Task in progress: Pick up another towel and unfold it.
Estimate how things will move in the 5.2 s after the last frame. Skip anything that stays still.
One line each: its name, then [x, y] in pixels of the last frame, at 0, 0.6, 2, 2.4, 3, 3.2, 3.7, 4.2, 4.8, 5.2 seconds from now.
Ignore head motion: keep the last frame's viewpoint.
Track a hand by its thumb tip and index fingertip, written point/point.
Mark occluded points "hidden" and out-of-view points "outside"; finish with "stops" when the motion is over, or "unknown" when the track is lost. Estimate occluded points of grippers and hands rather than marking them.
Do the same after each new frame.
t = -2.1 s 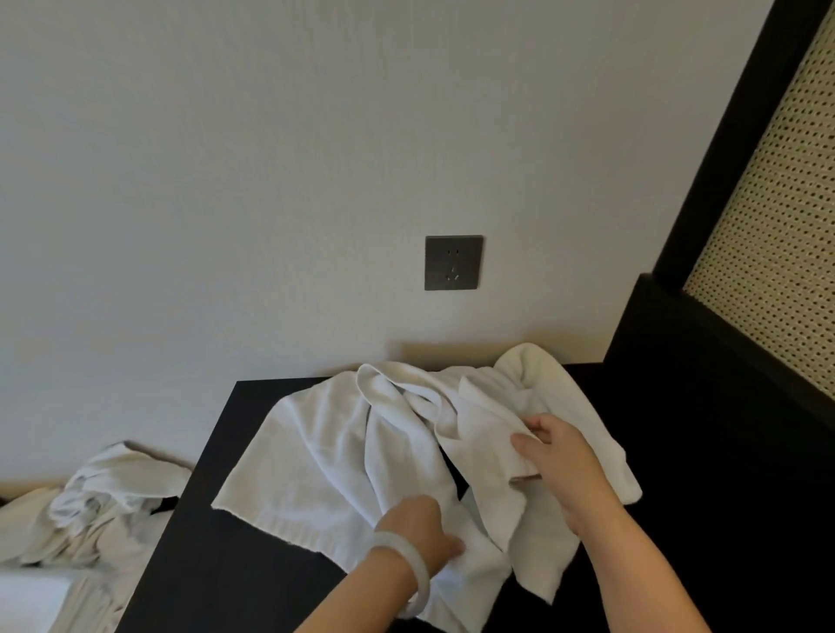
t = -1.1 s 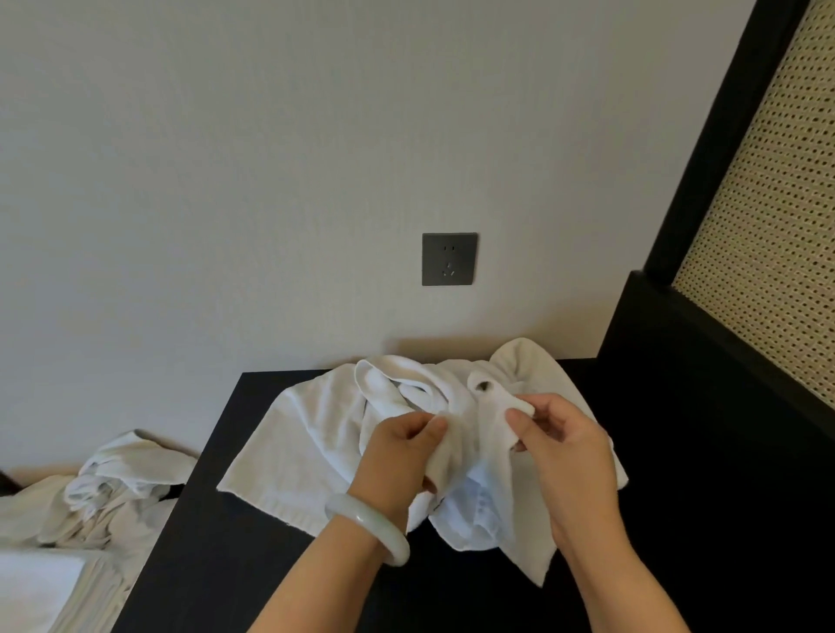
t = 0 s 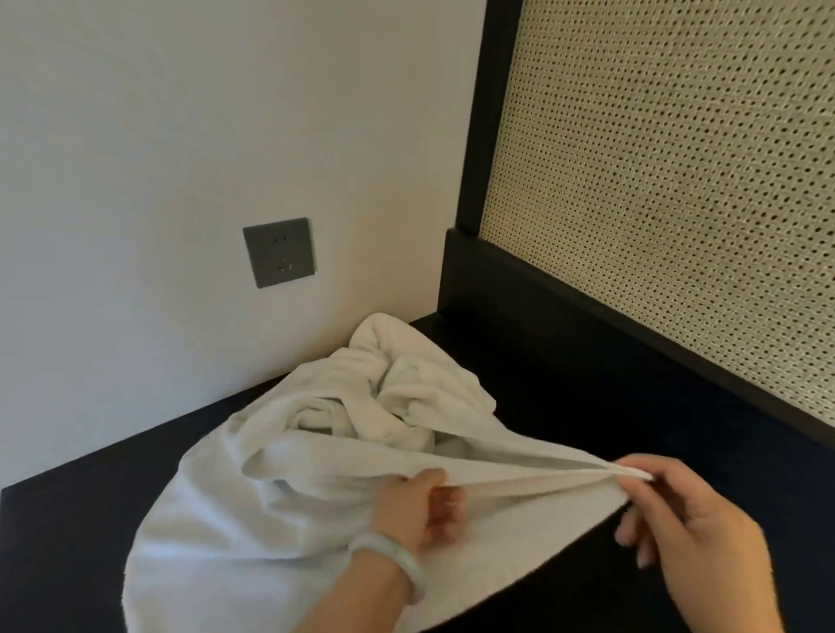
white towel: [346, 476] [369, 486] [380, 472] [374, 465] [415, 377] [377, 239] outside [261, 98] [222, 121] outside
left hand: [445, 476]/[452, 488] [404, 417]/[425, 421] [419, 497]/[409, 496] [435, 511]/[435, 491] [300, 263]/[310, 277] [195, 58]/[187, 90] outside [24, 91]/outside outside unknown
right hand: [622, 479]/[607, 468] [640, 505]/[630, 489] [667, 494]/[643, 473] [654, 478]/[657, 451] [645, 250]/[643, 240] [605, 105]/[599, 98] outside outside outside outside

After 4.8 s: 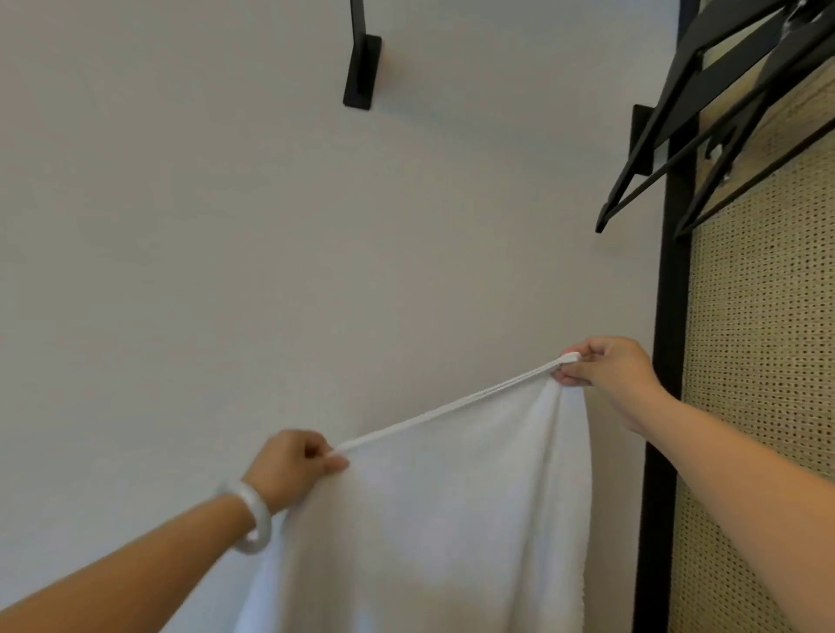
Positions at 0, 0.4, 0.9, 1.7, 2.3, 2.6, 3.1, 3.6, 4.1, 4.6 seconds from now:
white towel: [437, 529] [423, 437] [419, 393] outside outside outside outside outside outside outside
left hand: [344, 465]/[326, 476] [366, 292]/[349, 292] [358, 280]/[364, 272] [316, 484]/[317, 490] outside outside outside outside outside outside
right hand: [563, 370]/[564, 361] [584, 335]/[593, 327] [569, 319]/[574, 318] [550, 525]/[557, 512] outside outside outside outside outside outside

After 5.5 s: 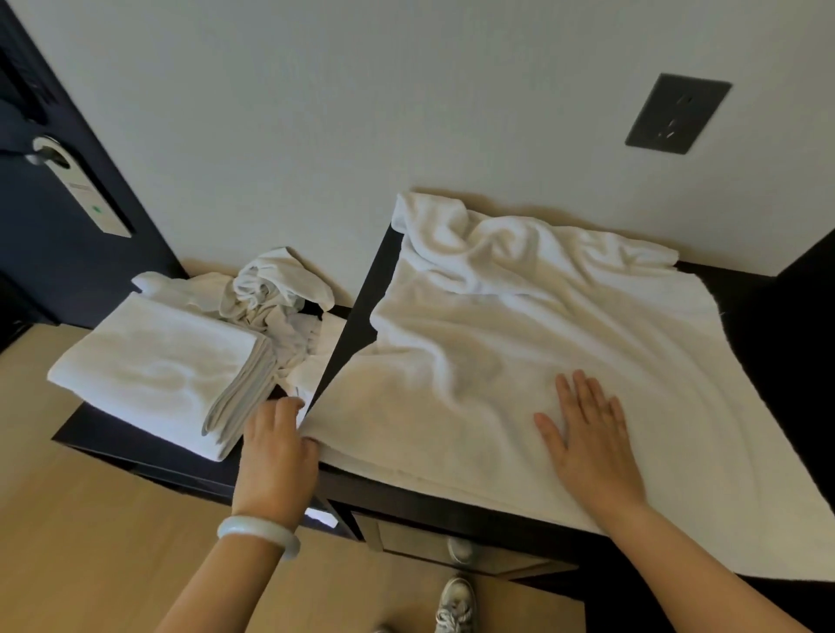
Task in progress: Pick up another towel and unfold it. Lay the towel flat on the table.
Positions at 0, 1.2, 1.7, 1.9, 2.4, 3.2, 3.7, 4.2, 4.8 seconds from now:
white towel: [548, 378] [535, 386] [534, 374] [527, 372] [532, 380] [539, 395] [527, 398] stops
left hand: [302, 439]/[303, 408] [299, 467]/[301, 476] [348, 325]/[345, 344] [355, 319]/[347, 337] [436, 365]/[422, 327] [333, 330]/[341, 330] [336, 292]/[333, 308] [433, 398]/[412, 350] [557, 367]/[543, 337]
right hand: [544, 416]/[565, 374] [542, 421]/[561, 378] [555, 381]/[560, 373] [550, 386]/[558, 351] [543, 392]/[548, 351] [548, 398]/[550, 389] [537, 400]/[538, 382] [535, 395]/[554, 359] [551, 389]/[554, 363]

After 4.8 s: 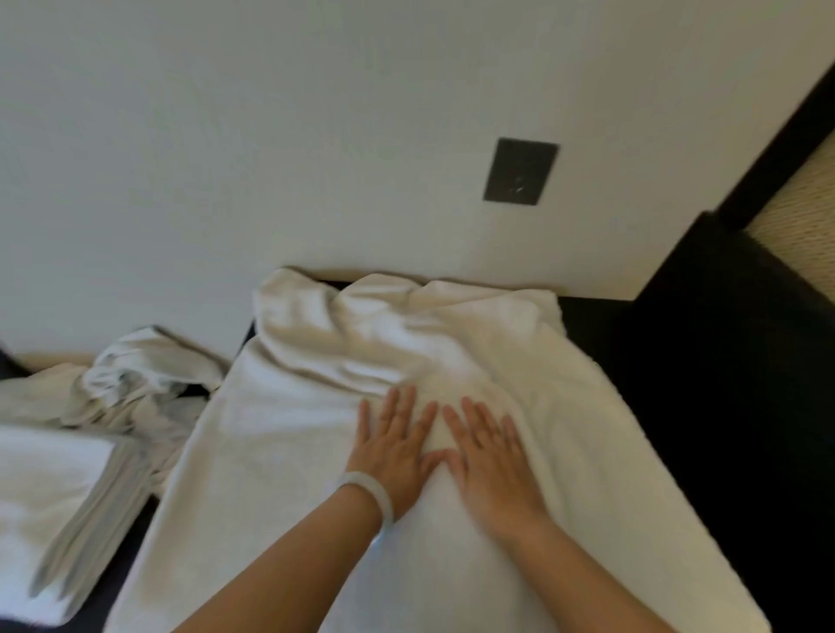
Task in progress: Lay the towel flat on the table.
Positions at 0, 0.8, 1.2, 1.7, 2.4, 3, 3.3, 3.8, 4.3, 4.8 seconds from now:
white towel: [424, 470] [450, 419] [452, 418] [450, 432] [452, 419] [428, 384] [408, 384] [413, 373] [416, 362] [412, 381]
left hand: [443, 439]/[432, 400] [436, 426]/[432, 385] [429, 428]/[420, 395] [427, 431]/[419, 393] [434, 493]/[425, 442] [256, 367]/[256, 353] [290, 343]/[281, 336] [287, 256]/[299, 257] [276, 276]/[292, 267] [263, 251]/[267, 256]
right hand: [447, 457]/[449, 424] [623, 430]/[624, 436] [644, 436]/[637, 435] [684, 438]/[677, 436] [529, 448]/[529, 402] [459, 368]/[449, 348] [422, 314]/[418, 291] [445, 279]/[452, 279] [478, 256]/[476, 251] [468, 284]/[463, 282]

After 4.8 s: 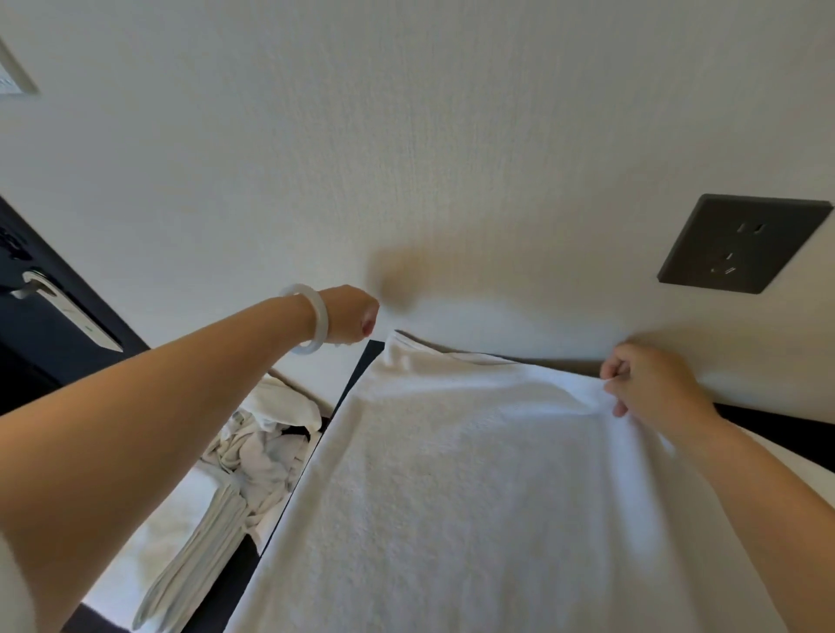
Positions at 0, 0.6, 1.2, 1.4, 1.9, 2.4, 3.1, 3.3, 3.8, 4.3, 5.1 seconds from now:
white towel: [522, 516] [524, 497] [530, 510] [526, 514] [511, 523] [523, 528] [557, 602] outside [536, 602] [525, 595] [550, 574]
left hand: [356, 325]/[361, 330] [367, 333]/[362, 336] [370, 375]/[361, 338] [381, 449]/[349, 399] [290, 463]/[271, 485] [295, 459]/[276, 481] [437, 532]/[423, 492] [420, 587]/[411, 502] [480, 579]/[462, 543] [686, 557]/[720, 509] [605, 593]/[601, 535]
right hand: [619, 385]/[611, 385] [610, 353]/[605, 351] [542, 414]/[553, 369] [497, 476]/[503, 435] [468, 493]/[480, 458] [472, 490]/[482, 457] [701, 600]/[702, 523] [691, 631]/[697, 572] outside outside outside

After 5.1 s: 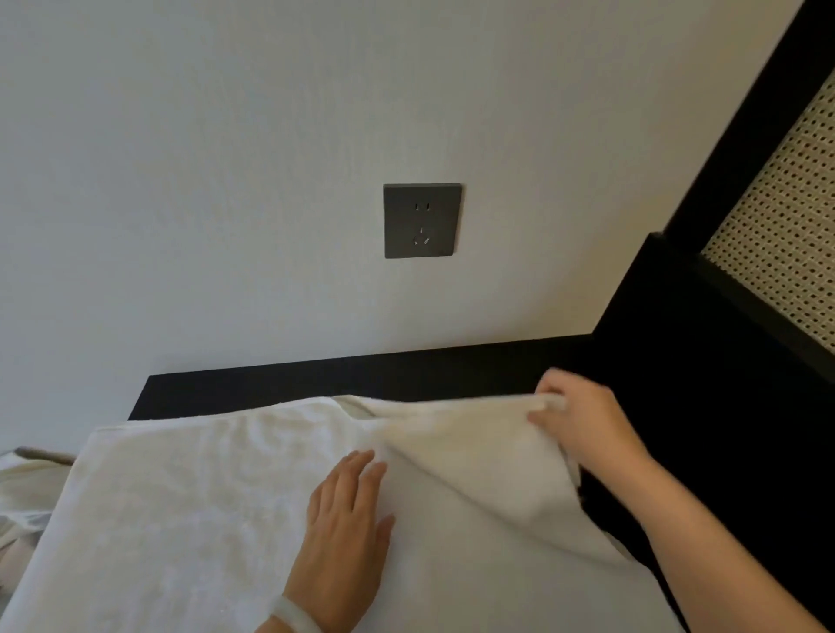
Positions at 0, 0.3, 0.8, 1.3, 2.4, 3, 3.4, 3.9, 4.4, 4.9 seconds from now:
white towel: [346, 529] [371, 486] [379, 476] [387, 466] [413, 509] [378, 501] [382, 509] [391, 498] [383, 495] [355, 514]
left hand: [397, 523]/[388, 477] [391, 479]/[382, 452] [400, 427]/[390, 404] [427, 396]/[415, 390] [402, 401]/[392, 394] [402, 398]/[392, 390] [366, 406]/[352, 405] [355, 381]/[325, 398] [323, 375]/[311, 379] [232, 385]/[211, 398]
right hand: [528, 413]/[539, 411] [531, 376]/[537, 368] [529, 389]/[549, 380] [543, 366]/[544, 378] [592, 506]/[616, 499] [493, 411]/[502, 375] [498, 390]/[512, 358] [500, 377]/[515, 349] [356, 430]/[369, 386] [354, 426]/[366, 383]

